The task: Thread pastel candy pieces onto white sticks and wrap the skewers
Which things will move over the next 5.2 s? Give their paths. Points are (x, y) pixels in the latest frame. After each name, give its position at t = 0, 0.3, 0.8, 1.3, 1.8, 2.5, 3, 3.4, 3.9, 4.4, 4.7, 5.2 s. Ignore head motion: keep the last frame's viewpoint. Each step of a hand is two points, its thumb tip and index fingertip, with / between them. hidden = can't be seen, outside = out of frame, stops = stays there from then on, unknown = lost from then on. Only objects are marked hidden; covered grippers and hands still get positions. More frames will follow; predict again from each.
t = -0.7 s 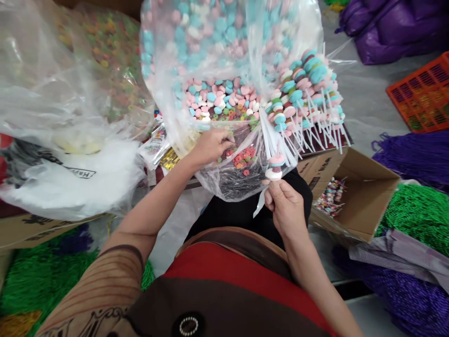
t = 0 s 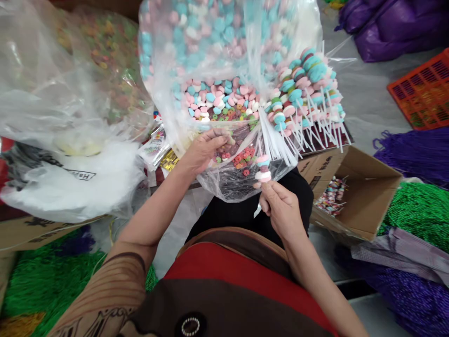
white stick with candy pieces: (265, 176) (249, 177) (251, 176) (254, 174) (260, 173) (258, 174) (260, 174) (280, 140) (280, 149) (278, 149) (268, 183) (264, 184)
blue and pink marshmallow candy: (263, 162) (245, 163) (247, 163) (253, 163) (261, 163) (259, 163) (261, 163) (283, 121) (282, 132) (281, 132) (264, 168) (258, 170)
green gummy ring: (228, 139) (232, 142) (237, 147) (250, 157) (262, 155) (258, 156) (261, 156) (283, 111) (283, 124) (282, 124) (259, 159) (254, 161)
blue and pink marshmallow candy: hidden hidden hidden hidden hidden hidden (219, 106) (260, 148) (264, 158) (258, 158) (249, 150) (249, 150)
left hand: (229, 139)/(228, 139) (233, 139)/(229, 136) (242, 146)/(235, 142) (250, 157)/(252, 155) (212, 105)/(219, 104) (215, 101)/(218, 96) (215, 111)/(214, 108) (265, 149)/(259, 149) (266, 156)/(265, 154) (263, 159)/(259, 155) (255, 152)/(250, 144) (255, 155)/(253, 144)
right hand: (263, 181)/(252, 188) (247, 183)/(240, 193) (249, 183)/(240, 190) (252, 177)/(246, 186) (257, 178)/(249, 186) (256, 179)/(248, 188) (260, 178)/(253, 189) (262, 152)/(262, 154) (265, 159)/(265, 164) (271, 159)/(265, 164) (271, 189)/(258, 195) (266, 191)/(256, 196)

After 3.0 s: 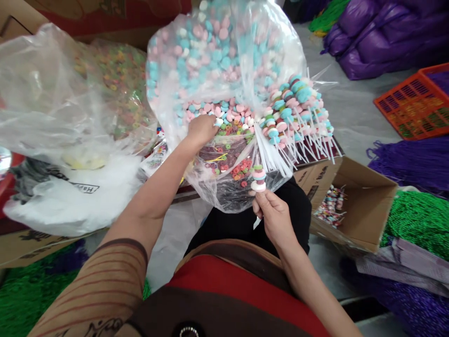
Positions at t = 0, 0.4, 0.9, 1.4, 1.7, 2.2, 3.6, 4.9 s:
white stick with candy pieces: (258, 185) (274, 154) (275, 163) (273, 163) (265, 195) (263, 195) (262, 197) (251, 188)
blue and pink marshmallow candy: (259, 175) (276, 138) (276, 147) (275, 147) (261, 180) (256, 182) (256, 185) (251, 177)
green gummy ring: (258, 168) (276, 129) (277, 140) (276, 140) (256, 172) (252, 173) (251, 176) (250, 170)
blue and pink marshmallow candy: (218, 122) (257, 162) (260, 171) (255, 171) (247, 163) stops
left hand: (215, 127)/(214, 124) (261, 163)/(256, 163) (263, 169)/(261, 167) (260, 172)/(257, 167) (252, 165)/(248, 158) (252, 168)/(251, 158) (243, 170)/(250, 158) (244, 171)/(251, 155)
right hand: (258, 190)/(252, 200) (259, 166)/(259, 167) (262, 172)/(262, 176) (267, 172)/(262, 176) (268, 201)/(257, 207) (264, 203)/(255, 208) (262, 204)/(252, 208) (251, 193)/(244, 197)

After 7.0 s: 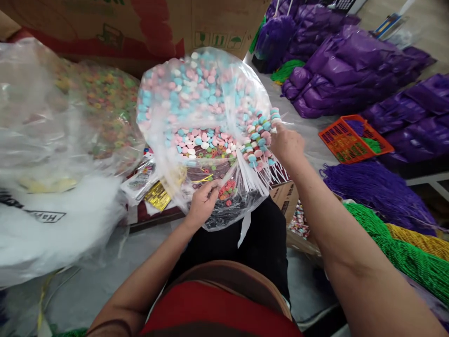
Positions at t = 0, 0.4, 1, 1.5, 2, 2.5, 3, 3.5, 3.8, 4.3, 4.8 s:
handful of red gummy rings: (227, 191) (227, 191) (227, 191) (227, 191) (227, 191) (224, 186) (228, 181) (232, 175) (243, 175) (252, 174) (247, 217)
clear plastic bag of pastel candies: (202, 120) (202, 120) (202, 120) (202, 120) (202, 120) (206, 123) (205, 124) (204, 124) (206, 122) (206, 130) (206, 130)
left hand: (217, 189)/(221, 183) (217, 189)/(221, 184) (218, 188)/(222, 184) (214, 190)/(219, 186) (208, 188)/(208, 191) (212, 202)/(213, 204) (217, 208)/(217, 212) (218, 212)/(216, 218) (222, 208)/(220, 208) (224, 234)/(216, 246) (219, 217)/(211, 213)
right hand: (269, 131)/(275, 126) (277, 141)/(275, 133) unknown

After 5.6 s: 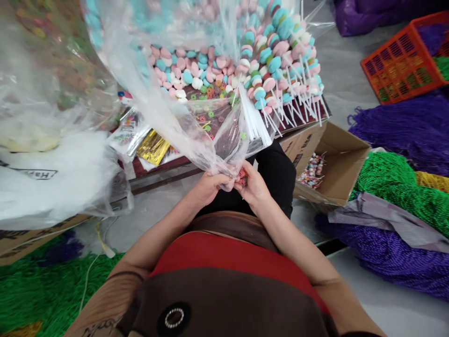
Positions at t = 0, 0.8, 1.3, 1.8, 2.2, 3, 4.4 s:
handful of red gummy rings: (241, 176) (240, 184) (261, 167) (266, 168) (264, 165) (254, 170) (250, 162)
clear plastic bag of pastel candies: (187, 45) (185, 33) (192, 34) (188, 34) (190, 28) (190, 33) (190, 36)
left hand: (231, 180)/(233, 179) (234, 177)/(233, 180) (219, 204)/(219, 207) (237, 139)/(234, 142) (240, 134)/(236, 135) (232, 138)/(231, 136) (206, 154)/(207, 156)
right hand: (235, 156)/(239, 169) (231, 169)/(238, 173) (260, 165)/(264, 164) (274, 152)/(267, 152) (272, 148)/(267, 149) (253, 154)/(253, 158) (243, 146)/(241, 149)

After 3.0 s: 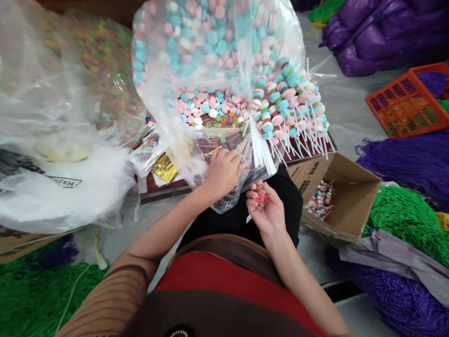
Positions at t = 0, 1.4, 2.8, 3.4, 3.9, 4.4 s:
handful of red gummy rings: (260, 197) (258, 190) (235, 184) (234, 185) (244, 176) (244, 175)
left hand: (242, 163)/(240, 161) (216, 176)/(216, 178) (205, 153)/(207, 153) (229, 172)/(227, 170) (213, 159)/(216, 158) (227, 146)/(226, 149)
right hand: (260, 181)/(261, 184) (252, 175)/(250, 176) (224, 167)/(224, 163) (229, 163)/(230, 175) (237, 157)/(238, 163) (237, 159)/(237, 164)

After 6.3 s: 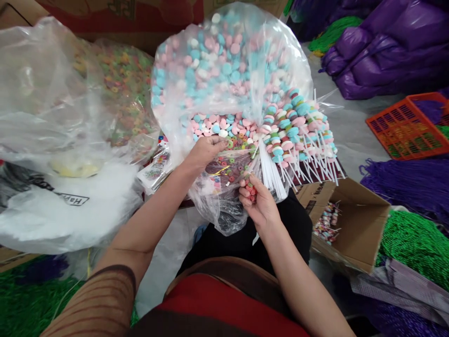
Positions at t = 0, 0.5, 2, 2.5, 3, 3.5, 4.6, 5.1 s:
left hand: (231, 141)/(228, 147) (227, 140)/(233, 137) (211, 138)/(215, 137) (217, 135)/(220, 130) (206, 143)/(208, 149) (195, 131)/(203, 130) (211, 162)/(210, 165) (225, 163)/(220, 166)

